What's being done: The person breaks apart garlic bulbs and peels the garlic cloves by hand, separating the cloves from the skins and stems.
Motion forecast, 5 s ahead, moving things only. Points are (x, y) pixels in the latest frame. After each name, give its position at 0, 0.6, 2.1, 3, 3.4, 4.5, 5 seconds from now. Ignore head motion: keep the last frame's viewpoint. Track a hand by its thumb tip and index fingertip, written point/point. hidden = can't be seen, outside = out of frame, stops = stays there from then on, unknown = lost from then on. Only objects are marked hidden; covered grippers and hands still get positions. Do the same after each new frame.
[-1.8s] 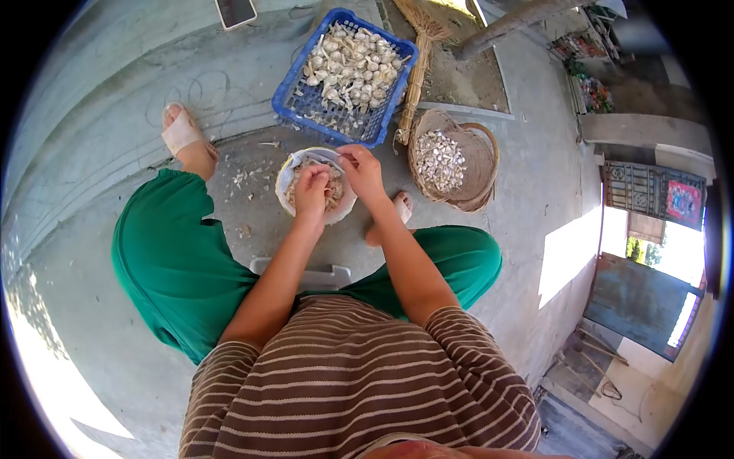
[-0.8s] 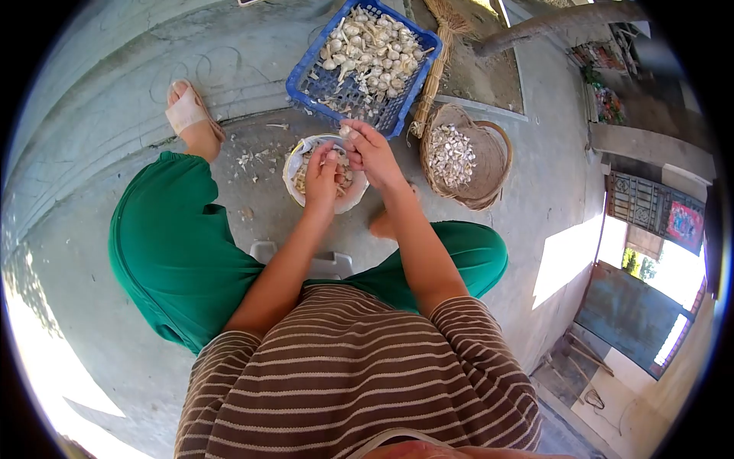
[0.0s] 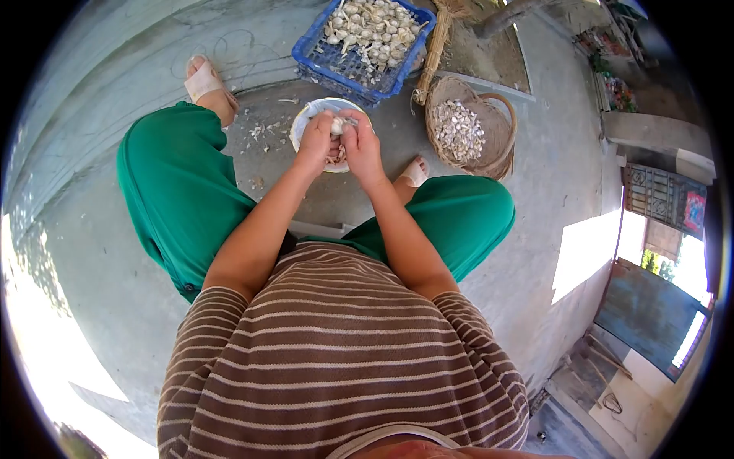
left hand: (326, 112)/(340, 120) (334, 116)/(342, 123) (334, 127)/(336, 120) (339, 133)/(341, 119) (329, 125)/(334, 119) (338, 133)/(343, 118) (338, 132)/(339, 120)

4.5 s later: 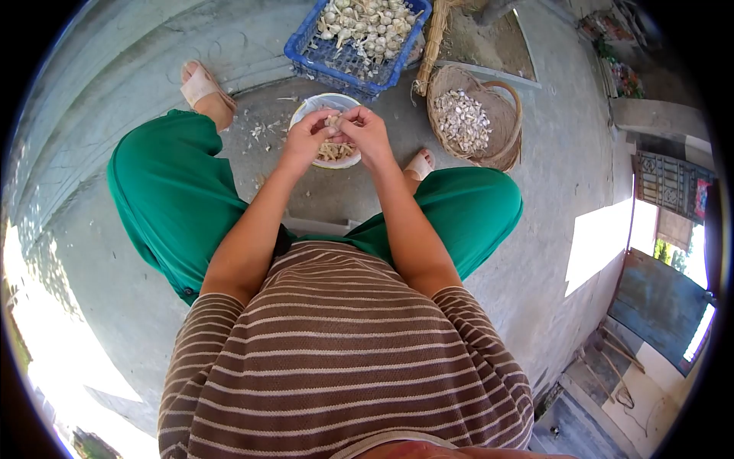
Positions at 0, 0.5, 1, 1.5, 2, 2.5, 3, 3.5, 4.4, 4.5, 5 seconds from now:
left hand: (333, 129)/(337, 113) (332, 128)/(332, 115) (328, 127)/(331, 112) (327, 133)/(331, 120) (323, 119)/(327, 108) (336, 122)/(337, 122) (332, 119)/(332, 121) (331, 120)/(332, 118) (338, 121)/(337, 117) (336, 115)/(339, 114) (326, 112)/(332, 114)

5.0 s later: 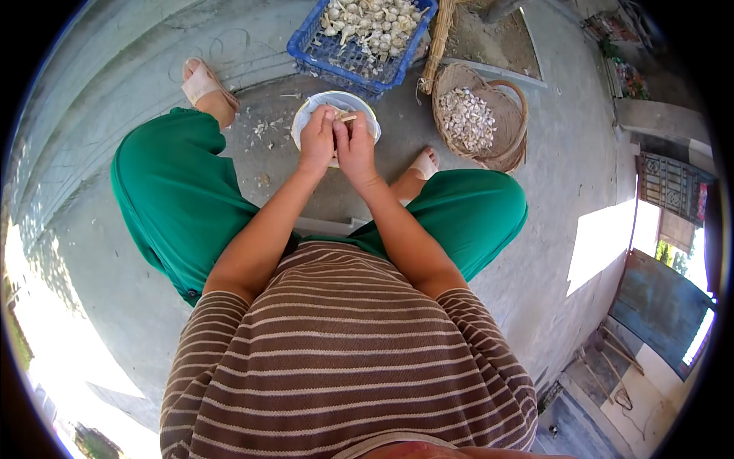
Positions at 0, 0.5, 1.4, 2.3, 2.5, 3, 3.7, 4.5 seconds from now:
right hand: (339, 122)/(345, 122) (359, 111)/(351, 109) (352, 122)/(345, 100) (342, 130)/(338, 106) (354, 119)/(355, 104) (352, 121)/(355, 111) (344, 121)/(346, 121) (345, 118)/(344, 118)

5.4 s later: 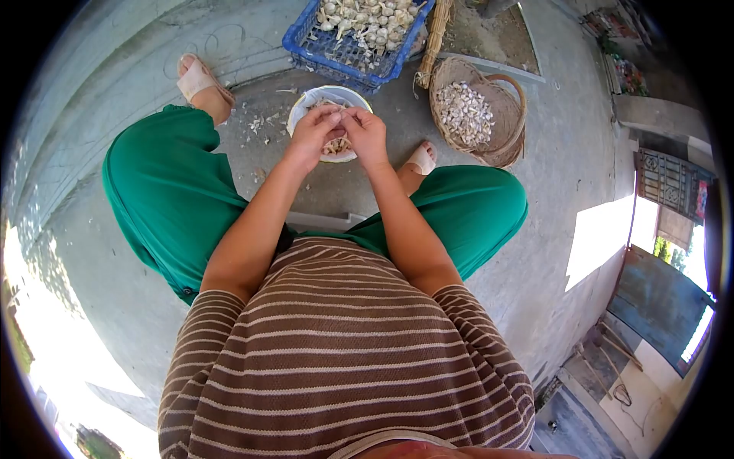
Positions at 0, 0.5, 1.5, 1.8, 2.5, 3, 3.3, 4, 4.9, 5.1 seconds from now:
white garlic bulb with long dry stem: hidden hidden hidden hidden hidden (391, 18) (389, 21) (347, 104) (331, 132) (339, 121)
left hand: (331, 108)/(338, 106) (332, 117)/(333, 116) (299, 104)/(323, 107) (309, 105)/(335, 112) (337, 106)/(341, 110) (340, 106)/(344, 104) (338, 101)/(343, 100) (339, 92)/(353, 86) (335, 113)/(345, 117) (345, 117)/(346, 120)
right hand: (341, 116)/(340, 116) (352, 110)/(352, 108) (345, 112)/(340, 115) (327, 127)/(332, 128) (440, 81)/(433, 78) (387, 22)/(395, 12) (389, 18)/(389, 17) (347, 119)/(360, 101) (360, 120)/(355, 110) (355, 120)/(352, 111)

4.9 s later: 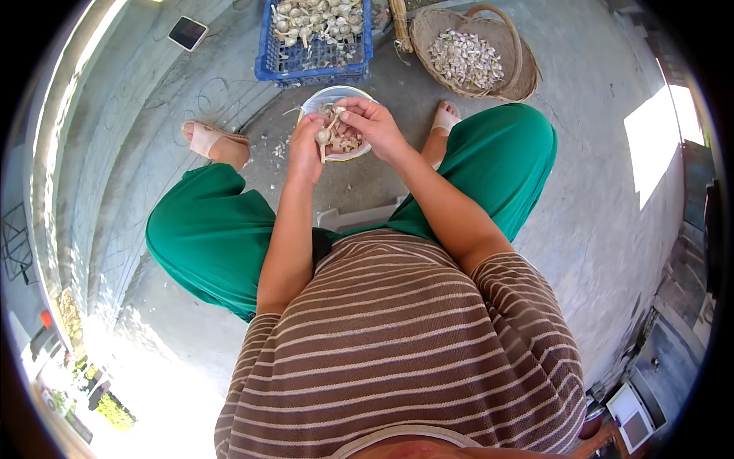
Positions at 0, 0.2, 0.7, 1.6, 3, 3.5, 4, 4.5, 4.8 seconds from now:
white garlic bulb with long dry stem: (323, 137) (327, 124) (326, 125) (324, 127) (330, 118) stops
left hand: (318, 119)/(329, 118) (329, 118)/(333, 120) (335, 121)/(337, 122) (315, 124)/(321, 113) (336, 125)/(323, 116) (327, 122)/(322, 114) (318, 118)/(329, 114) stops
right hand: (343, 114)/(335, 108) (338, 117)/(333, 110) (347, 111)/(341, 114) (343, 116)/(340, 124) (338, 114)/(339, 117) (339, 112)/(341, 116) (337, 113)/(337, 112) (334, 113)/(335, 116) (344, 112)/(346, 109)

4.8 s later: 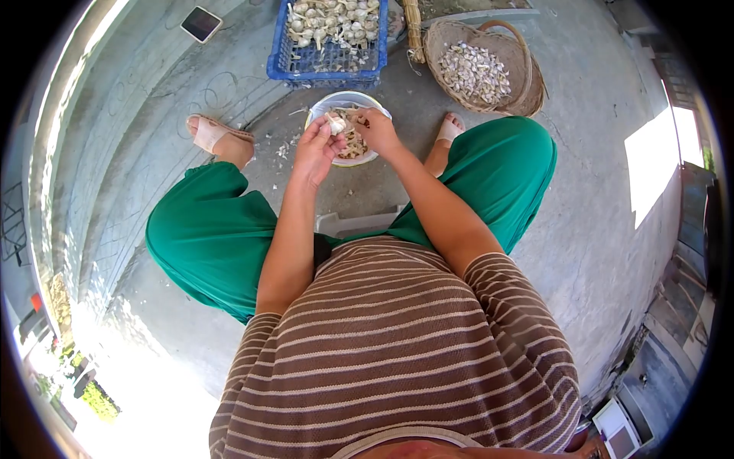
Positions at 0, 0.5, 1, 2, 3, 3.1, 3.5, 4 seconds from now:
left hand: (327, 124)/(334, 116) (332, 122)/(331, 110) (336, 124)/(335, 120) (327, 121)/(325, 124) (324, 119)/(326, 123) (325, 118)/(326, 121) (316, 114)/(322, 116) (304, 115)/(313, 116)
right hand: (354, 118)/(356, 115) (343, 119)/(342, 116) (339, 126)/(342, 118) (331, 130)/(334, 121) (350, 111)/(341, 117) (350, 110)/(342, 115) (342, 121)/(341, 118) (345, 121)/(345, 115)

